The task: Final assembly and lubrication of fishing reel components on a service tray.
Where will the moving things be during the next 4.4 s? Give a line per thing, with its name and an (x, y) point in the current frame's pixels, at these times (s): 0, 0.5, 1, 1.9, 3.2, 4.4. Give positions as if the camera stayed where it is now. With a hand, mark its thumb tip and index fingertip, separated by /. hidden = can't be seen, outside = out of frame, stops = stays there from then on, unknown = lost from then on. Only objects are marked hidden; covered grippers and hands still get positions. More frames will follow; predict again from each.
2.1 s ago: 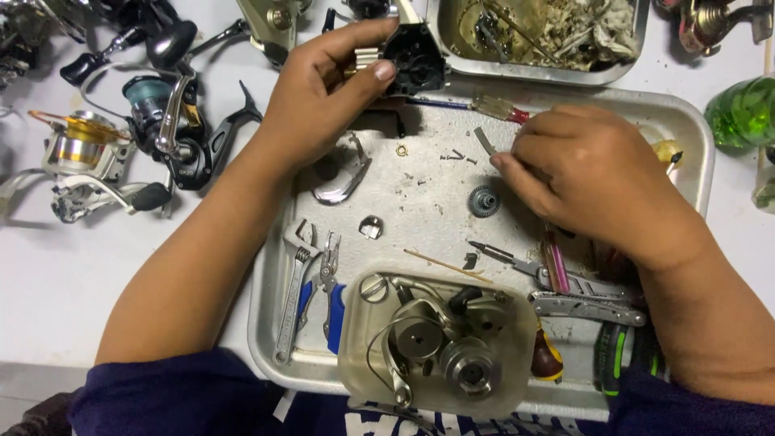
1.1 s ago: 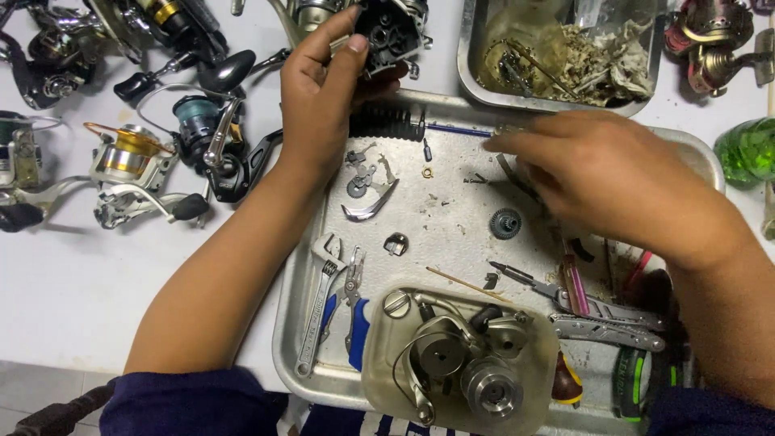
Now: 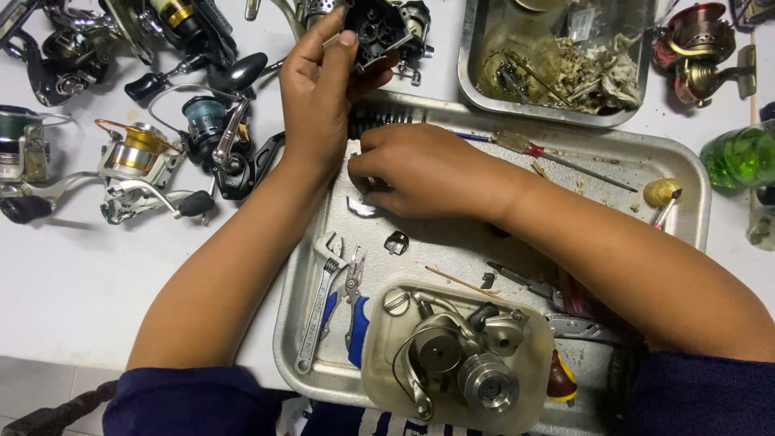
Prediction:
black open reel body with silver foot: (375, 29) (413, 56) (542, 157) (513, 164) (509, 145) (504, 150)
small gray gear disc: hidden (497, 144) (604, 146) (571, 163) hidden (544, 204)
red-handled grease brush: (660, 220) (660, 220) (660, 220) (660, 220) (660, 220) (663, 245)
left hand: (345, 36)/(345, 8) (393, 64)/(389, 28) (523, 154)/(528, 120) (492, 161)/(506, 137) (492, 146)/(497, 115) (487, 152)/(490, 121)
right hand: (370, 199)/(371, 186) (506, 148)/(496, 132) (610, 161)/(614, 136) (577, 173)/(576, 142) (547, 204)/(555, 206) (658, 242)/(666, 234)

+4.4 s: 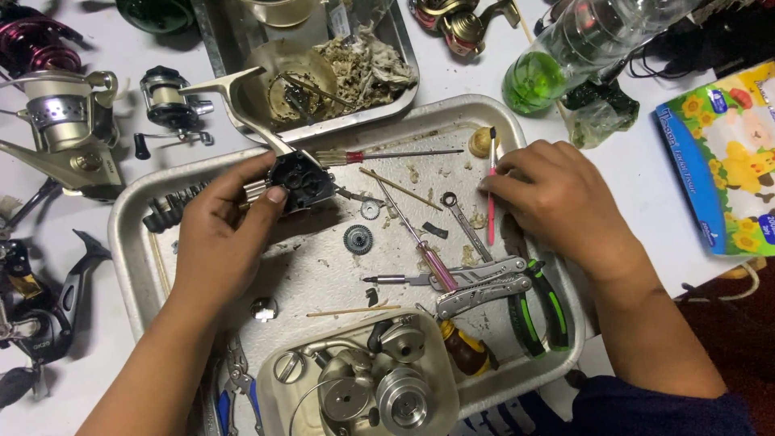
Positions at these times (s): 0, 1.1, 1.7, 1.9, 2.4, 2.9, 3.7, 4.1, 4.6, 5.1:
black open reel body with silver foot: (300, 180) (300, 184) (299, 183) (300, 182) (298, 183) (297, 182) (339, 205) (342, 213) stops
red-handled grease brush: (492, 194) (529, 129) (532, 129) (535, 124) (543, 116) (552, 103) (449, 173) (388, 181) (388, 185) (377, 199)
left hand: (278, 194)/(276, 158) (275, 195)/(273, 162) (275, 194)/(273, 162) (274, 194)/(274, 161) (273, 193)/(273, 162) (271, 193)/(271, 161) (318, 222)/(325, 179) (328, 234)/(335, 183) stops
right hand: (490, 191)/(490, 183) (499, 133)/(505, 134) (506, 130)/(507, 130) (511, 127)/(513, 127) (519, 119)/(519, 117) (526, 108)/(525, 109) (427, 191)/(429, 173) (368, 196)/(373, 187) (373, 201)/(374, 188) (364, 214)/(363, 196)

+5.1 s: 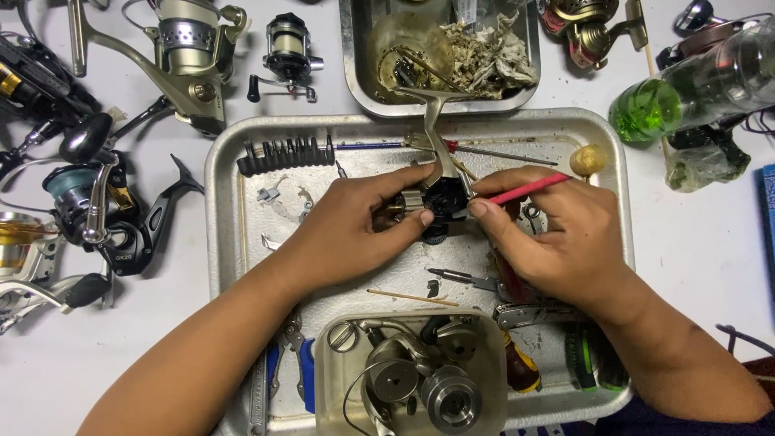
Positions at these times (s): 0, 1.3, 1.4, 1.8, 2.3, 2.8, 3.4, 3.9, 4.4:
red-handled grease brush: (511, 194) (520, 198) (514, 202) (516, 202) (511, 218) (512, 230) (507, 246) (510, 226) (504, 215)
left hand: (429, 219)/(438, 167) (425, 208)/(433, 165) (425, 209)/(433, 165) (425, 210)/(434, 165) (426, 209)/(434, 167) (423, 206)/(433, 165) (422, 204)/(430, 162) (423, 206)/(430, 162) (425, 210)/(431, 161)
right hand: (476, 206)/(480, 188) (481, 196)/(486, 191) (476, 203)/(482, 196) (471, 208)/(479, 189) (464, 217)/(471, 209) (469, 223)/(472, 215) (471, 228)/(463, 219) (466, 216)/(469, 207) (463, 218)/(472, 208)

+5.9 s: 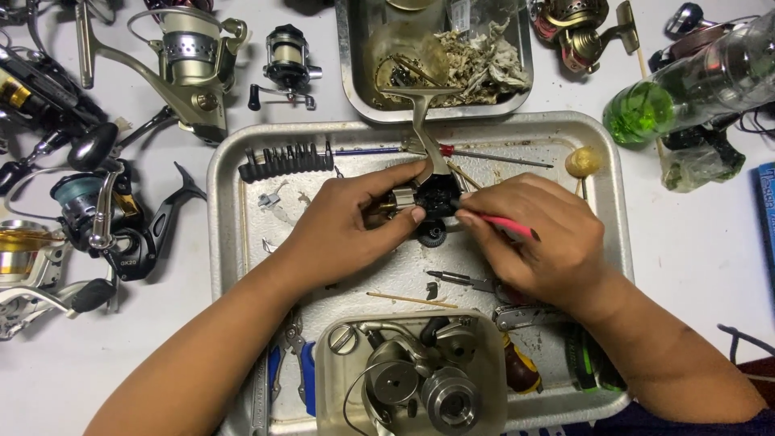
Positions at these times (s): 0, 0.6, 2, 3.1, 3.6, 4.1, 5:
black open reel body with silver foot: (437, 196) (435, 196) (432, 187) (437, 195) (435, 196) (436, 196) (369, 217)
red-handled grease brush: (494, 220) (493, 217) (644, 138) (531, 202) (512, 211) (515, 227) (655, 215)
left hand: (420, 216)/(426, 167) (420, 215)/(427, 167) (406, 201)/(411, 161) (417, 207)/(425, 167) (419, 210)/(427, 169) (419, 211)/(427, 168) (344, 232)/(347, 181)
right hand: (457, 216)/(468, 209) (453, 220)/(459, 202) (616, 139)/(625, 130) (477, 211)/(477, 198) (468, 214)/(463, 200) (467, 216)/(467, 207) (627, 192)/(624, 176)

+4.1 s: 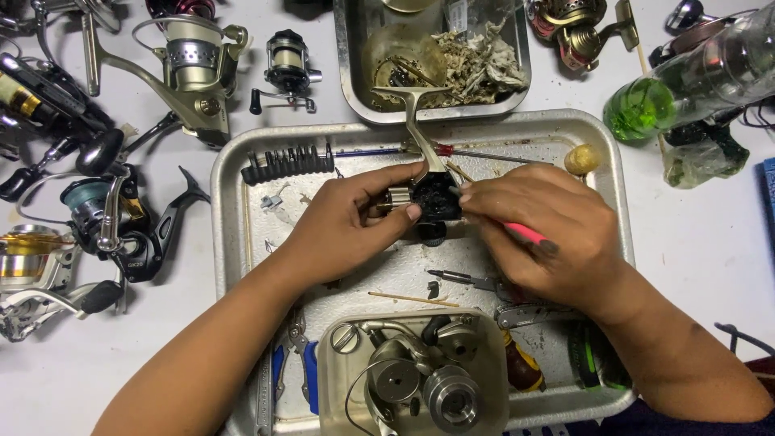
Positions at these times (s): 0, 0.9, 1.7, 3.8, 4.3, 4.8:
black open reel body with silver foot: (435, 196) (368, 217) (376, 209) (368, 216) stops
red-handled grease brush: (511, 225) (654, 212) (594, 218) (656, 209) stops
left hand: (417, 211)/(426, 168) (343, 233)/(346, 182) (349, 217)/(351, 185) (773, 276)/(774, 290) outside outside
right hand: (464, 216)/(464, 206) (626, 189)/(622, 174) (576, 232)/(572, 204) outside unknown

